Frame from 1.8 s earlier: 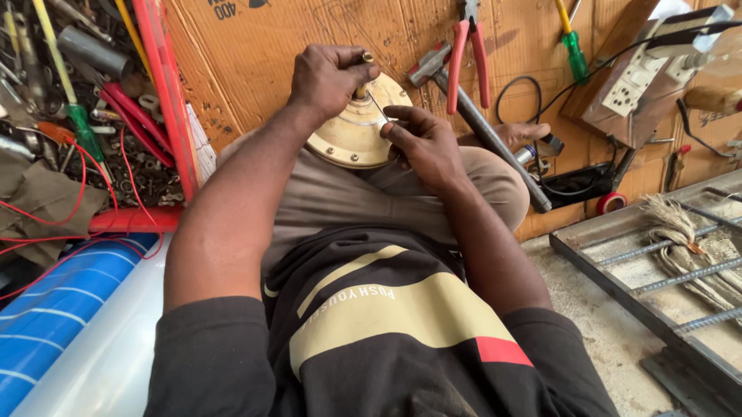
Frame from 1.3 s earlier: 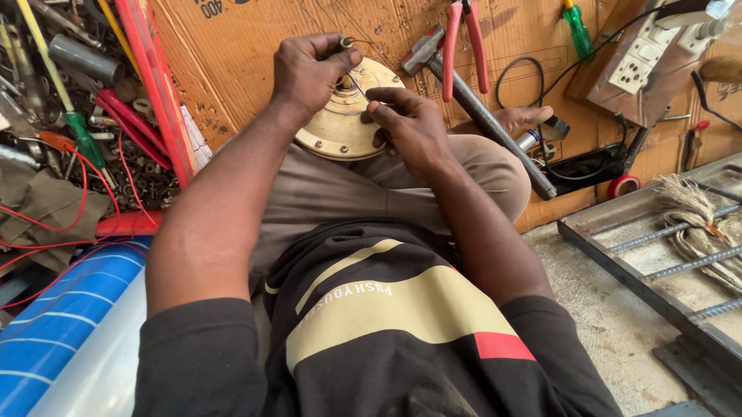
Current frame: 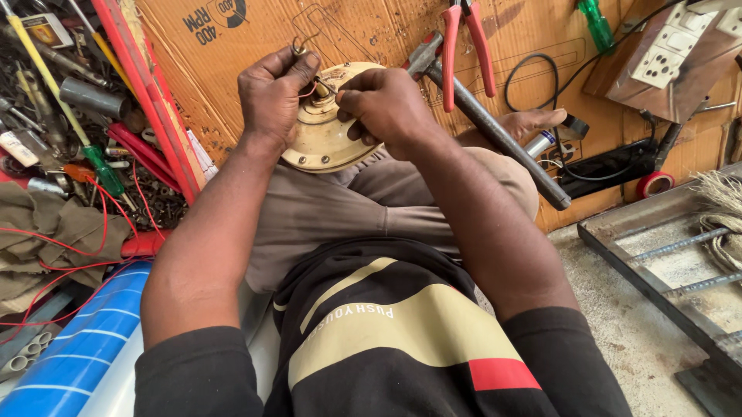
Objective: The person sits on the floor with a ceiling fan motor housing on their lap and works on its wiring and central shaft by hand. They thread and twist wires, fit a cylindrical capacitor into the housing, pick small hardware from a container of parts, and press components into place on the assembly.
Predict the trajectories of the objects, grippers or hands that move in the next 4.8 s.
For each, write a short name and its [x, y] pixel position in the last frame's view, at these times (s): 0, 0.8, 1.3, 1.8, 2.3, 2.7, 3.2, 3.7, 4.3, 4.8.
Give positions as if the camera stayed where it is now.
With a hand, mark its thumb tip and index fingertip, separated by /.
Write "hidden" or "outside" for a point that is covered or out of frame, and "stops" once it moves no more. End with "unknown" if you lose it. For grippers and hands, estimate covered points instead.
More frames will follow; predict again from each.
cream ceiling fan motor housing: [334, 116] [327, 120] [335, 124] [342, 124] [349, 125] [347, 118] [343, 121] stops
small yellow-handled screwdriver: [343, 97] [335, 94] [354, 95] [367, 109] [377, 111] [373, 110] [365, 106] [372, 106] [361, 99] [361, 114]
thin dark wire piece: [303, 58] [293, 63] [312, 93] [325, 80] [338, 66] [349, 55] [341, 55] hidden hidden hidden
left hand: [316, 49]/[318, 48] [308, 52]/[308, 50] [325, 62]/[320, 63] [340, 64]/[331, 68] [356, 70]/[346, 62] [351, 56]/[335, 64] [349, 57]/[333, 63] [362, 63]/[329, 79] [350, 58]/[343, 51] [350, 67]/[339, 70]
right hand: [340, 96]/[339, 99] [334, 96]/[329, 93] [355, 104]/[344, 85] [368, 116]/[368, 106] [373, 119]/[373, 99] [371, 115]/[369, 104] [361, 107]/[362, 100] [363, 114]/[370, 85] [362, 113]/[355, 97] [360, 122]/[357, 106]

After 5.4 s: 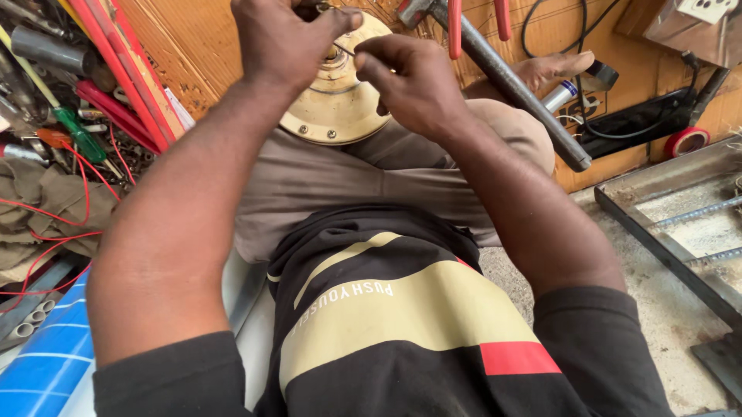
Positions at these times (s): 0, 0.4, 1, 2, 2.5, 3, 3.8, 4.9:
cream ceiling fan motor housing: [334, 79] [340, 78] [342, 79] [349, 80] [350, 78] hidden hidden [360, 75]
small yellow-handled screwdriver: [364, 61] [369, 64] [368, 77] [378, 70] [375, 65] [370, 86] [392, 72] [386, 67]
left hand: [349, 9]/[324, 16] [346, 4]/[327, 16] [354, 17]/[331, 21] [372, 8]/[348, 13] [370, 10]/[349, 18] unknown
right hand: [360, 68]/[359, 54] [369, 62]/[364, 62] [375, 60]/[365, 68] [375, 68]/[371, 62] [374, 74]/[370, 52] [357, 94]/[353, 77] [399, 54]/[388, 61] [390, 58]/[382, 56]

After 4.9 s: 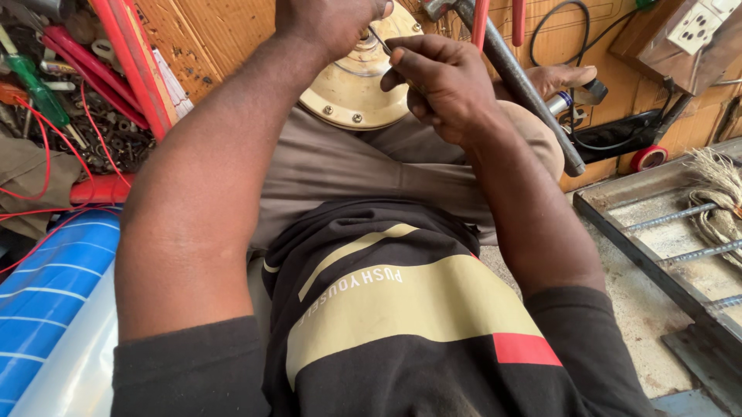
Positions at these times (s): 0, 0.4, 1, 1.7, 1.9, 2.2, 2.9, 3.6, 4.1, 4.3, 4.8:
cream ceiling fan motor housing: [362, 64] [357, 61] [357, 68] [355, 66] [355, 63] [356, 64] [357, 64] [359, 60] [354, 53] stops
small yellow-handled screwdriver: [394, 58] [389, 51] [389, 63] [390, 61] [380, 57] [389, 58] [388, 57] [381, 53] [383, 49] [377, 49] [373, 58]
left hand: outside/[365, 11] [360, 8]/[360, 5] [351, 25]/[356, 20] [355, 18]/[341, 13] [350, 22]/[349, 14] [354, 19]/[338, 12] [350, 17]/[345, 17] [362, 18]/[371, 9] [357, 10]/[353, 3] [351, 17]/[347, 5] [339, 30]/[332, 23]
right hand: [401, 48]/[389, 46] [392, 54]/[383, 42] [392, 61]/[378, 46] [377, 65]/[370, 38] [379, 69]/[374, 51] [382, 62]/[370, 37] [384, 67]/[379, 45] [384, 61]/[368, 37] [390, 65]/[361, 33] [386, 66]/[356, 33] [378, 75]/[343, 39]

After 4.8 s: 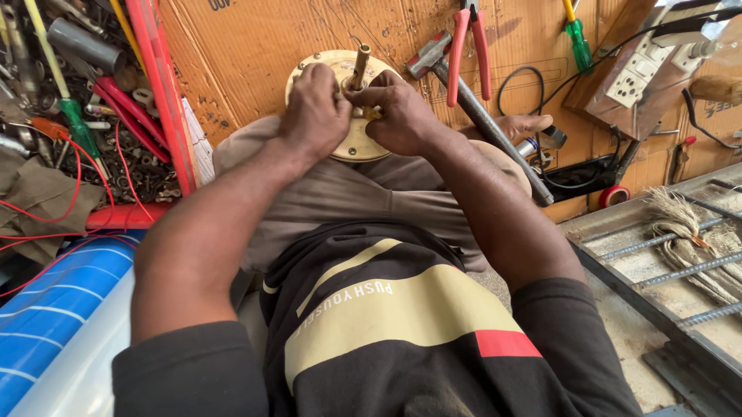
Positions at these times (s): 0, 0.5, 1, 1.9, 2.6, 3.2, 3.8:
small yellow-handled screwdriver: [368, 111] [403, 63] [379, 38] [373, 61] [387, 121] [372, 101] [381, 104]
thin dark wire piece: hidden hidden hidden [349, 80] [373, 46] [377, 43] [367, 46]
left hand: [338, 88]/[333, 83] [363, 78]/[346, 65] [356, 87]/[355, 93] [318, 81]/[317, 70] [370, 86]/[363, 52] [365, 80]/[362, 57] [374, 48]/[355, 48]
right hand: [371, 125]/[342, 95] [374, 57]/[391, 45] [347, 46]/[358, 37] [350, 75]/[361, 87] [391, 115]/[397, 98] [379, 94]/[371, 91] [378, 91]/[380, 99]

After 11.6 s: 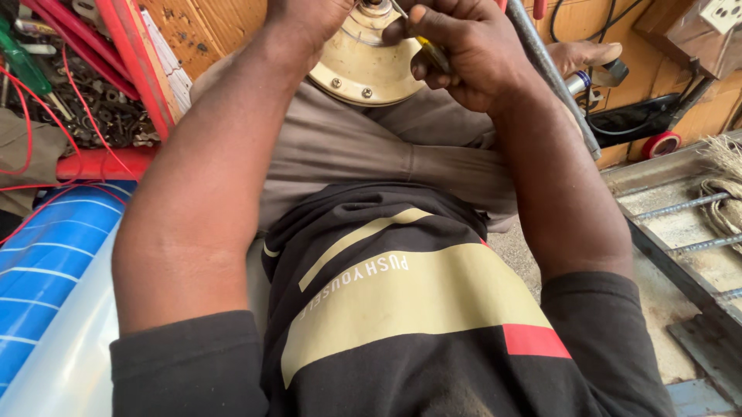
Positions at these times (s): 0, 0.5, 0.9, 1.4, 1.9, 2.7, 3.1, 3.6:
cream ceiling fan motor housing: hidden hidden hidden [358, 22] [362, 22] [362, 22] [360, 23] [341, 27]
small yellow-handled screwdriver: [422, 39] [402, 25] [399, 16] [389, 21] [386, 20] outside outside outside
thin dark wire piece: hidden hidden hidden hidden [343, 29] [336, 17] [352, 27] [324, 36]
right hand: [418, 11]/[404, 16] [392, 27]/[386, 11] [383, 23]/outside [372, 29]/[361, 4] [361, 41]/[352, 11] outside outside outside

